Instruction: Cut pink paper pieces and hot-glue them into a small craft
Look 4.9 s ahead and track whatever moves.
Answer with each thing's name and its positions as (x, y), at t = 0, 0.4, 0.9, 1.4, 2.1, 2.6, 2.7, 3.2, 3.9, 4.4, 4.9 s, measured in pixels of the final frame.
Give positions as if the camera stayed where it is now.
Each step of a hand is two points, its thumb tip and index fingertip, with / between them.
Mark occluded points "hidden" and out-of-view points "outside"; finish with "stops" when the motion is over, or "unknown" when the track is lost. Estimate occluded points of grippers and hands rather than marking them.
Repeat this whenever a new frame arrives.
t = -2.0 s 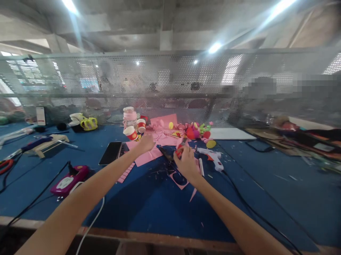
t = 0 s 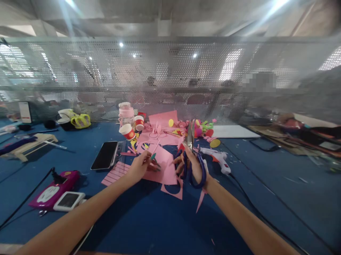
blue-handled scissors: (192, 156) (189, 156) (189, 158) (185, 159) (184, 160) (183, 161) (183, 160) (183, 161) (183, 161) (184, 161) (187, 158)
thin pink paper strip: (153, 152) (146, 144) (148, 144) (152, 144) (153, 147) (154, 147) (154, 147) (155, 148) (157, 149) stops
left hand: (153, 156)/(152, 158) (147, 152)/(146, 153) (147, 151)/(146, 149) (145, 151)/(148, 147) (146, 153)/(149, 147) (146, 154)/(150, 148) (147, 154)/(150, 148) (147, 155)/(151, 149) (148, 157)/(153, 151) (148, 158)/(153, 150) (151, 156)/(155, 151)
right hand: (187, 146)/(183, 159) (187, 143)/(182, 157) (182, 151)/(177, 158) (177, 159)/(179, 167) (174, 161)/(178, 167) (173, 161)/(178, 167) (173, 161)/(177, 166) (173, 162)/(174, 164) (173, 160)/(178, 168) (169, 161)/(183, 172) (176, 153)/(185, 168)

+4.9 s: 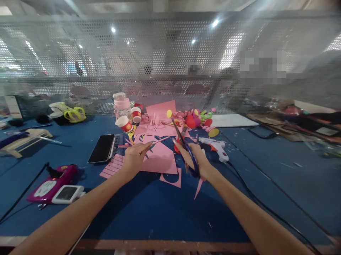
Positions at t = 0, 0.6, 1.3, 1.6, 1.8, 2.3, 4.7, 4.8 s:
blue-handled scissors: (185, 147) (189, 146) (190, 140) (190, 143) (190, 144) (183, 151) (179, 164) (179, 164)
thin pink paper strip: (156, 142) (150, 147) (149, 143) (146, 153) (149, 144) (153, 146) (141, 143) (143, 142)
left hand: (149, 147)/(153, 143) (152, 146)/(151, 148) (149, 145)/(151, 142) (142, 142)/(151, 140) (150, 147)/(148, 142) (154, 151)/(153, 146) (146, 146)/(148, 146) (145, 145)/(146, 149)
right hand: (174, 144)/(183, 158) (181, 140)/(176, 148) (177, 143)/(179, 146) unknown

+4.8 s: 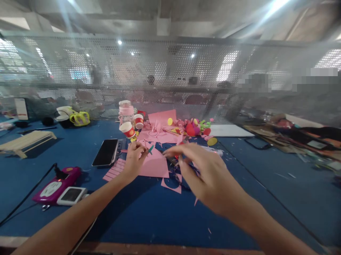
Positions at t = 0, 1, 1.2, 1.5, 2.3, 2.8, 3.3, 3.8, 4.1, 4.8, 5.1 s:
blue-handled scissors: (180, 169) (189, 149) (190, 153) (187, 157) (183, 160) (183, 163) (184, 167) (187, 172) (186, 171) (189, 155) (188, 153)
thin pink paper strip: (147, 147) (154, 144) (153, 145) (156, 147) (158, 151) (159, 154) (161, 152) (162, 152) (162, 152) (167, 143) (166, 143)
left hand: (149, 149)/(149, 154) (150, 151)/(153, 148) (149, 151)/(154, 147) (151, 153)/(156, 150) (152, 156)/(159, 153) (154, 157)/(162, 154) (153, 157)/(160, 155) (154, 156)/(156, 163) (156, 155)/(156, 164) (161, 149)/(166, 148) (160, 141)/(167, 142)
right hand: (180, 160)/(173, 155) (185, 153)/(188, 148) (183, 153)/(185, 157) (179, 157)/(183, 154) (176, 159)/(183, 159) (173, 164)/(180, 162) (173, 161)/(178, 167) (172, 163)/(179, 170) (172, 162)/(180, 170) (181, 149)/(185, 161) (178, 147)/(185, 160)

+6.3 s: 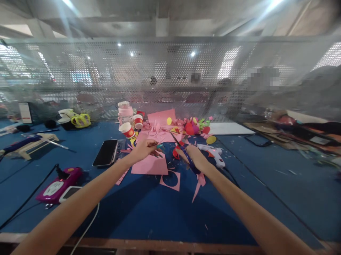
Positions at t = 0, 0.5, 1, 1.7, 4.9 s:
blue-handled scissors: (185, 154) (175, 156) stops
thin pink paper strip: (159, 145) (157, 152) (148, 149) (174, 146) (167, 156)
left hand: (161, 146)/(161, 148) (158, 154)/(160, 156) (153, 149)/(152, 149) (155, 155)/(158, 157) unknown
right hand: (175, 151)/(181, 158) (174, 157)/(178, 156) (178, 148)/(182, 148) (184, 141)/(187, 154) (169, 157)/(169, 161)

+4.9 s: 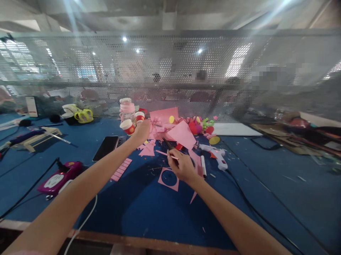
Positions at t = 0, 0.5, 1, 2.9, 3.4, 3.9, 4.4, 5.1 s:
blue-handled scissors: (172, 148) (172, 148) (172, 148) (172, 148) (169, 149) (172, 153) (167, 152) (174, 155)
plain pink paper sheet with angled edge: (182, 135) (182, 135) (182, 135) (164, 128) stops
pink paper with two drawn circles: (157, 131) (156, 137) (154, 143) (152, 142) (152, 142) (153, 142) (146, 131) (154, 143)
right hand: (168, 155)/(168, 160) (171, 154)/(168, 156) (177, 147)/(175, 159) (179, 129)/(173, 125) (172, 151)/(180, 143) (172, 155)/(183, 151) (165, 152)/(172, 154) (171, 154)/(177, 149)

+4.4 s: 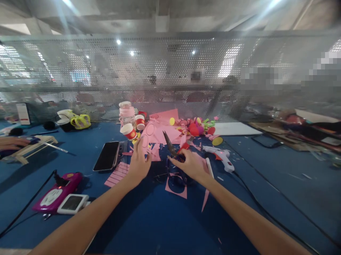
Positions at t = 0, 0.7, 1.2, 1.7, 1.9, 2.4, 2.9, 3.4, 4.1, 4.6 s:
blue-handled scissors: (174, 159) (180, 160) (178, 151) (180, 158) (181, 158) (186, 143) (190, 151) (183, 151) hidden hidden
pink paper with two drawn circles: (149, 136) (159, 149) (175, 167) (166, 156) (163, 148) (156, 148) (166, 167) (164, 171) stops
thin pink paper strip: hidden hidden hidden hidden hidden hidden hidden hidden (165, 155) (179, 160)
red utility knife: (184, 147) (186, 145) (188, 143) (191, 147) stops
left hand: (148, 153)/(146, 139) (155, 155)/(152, 148) (168, 171)/(169, 166) (162, 161)/(162, 151) (160, 160)/(159, 149) (158, 161)/(156, 143) (168, 175)/(170, 159) (152, 156)/(148, 151) (161, 165)/(161, 169) (132, 147)/(132, 140)
right hand: (171, 158)/(178, 159) (176, 158)/(181, 153) (192, 151)/(189, 142) (180, 166)/(186, 157) (184, 167)/(188, 157) (184, 149)/(185, 146) (182, 149)/(179, 148) (181, 154)/(186, 155) (171, 158)/(171, 155) (176, 151)/(175, 154)

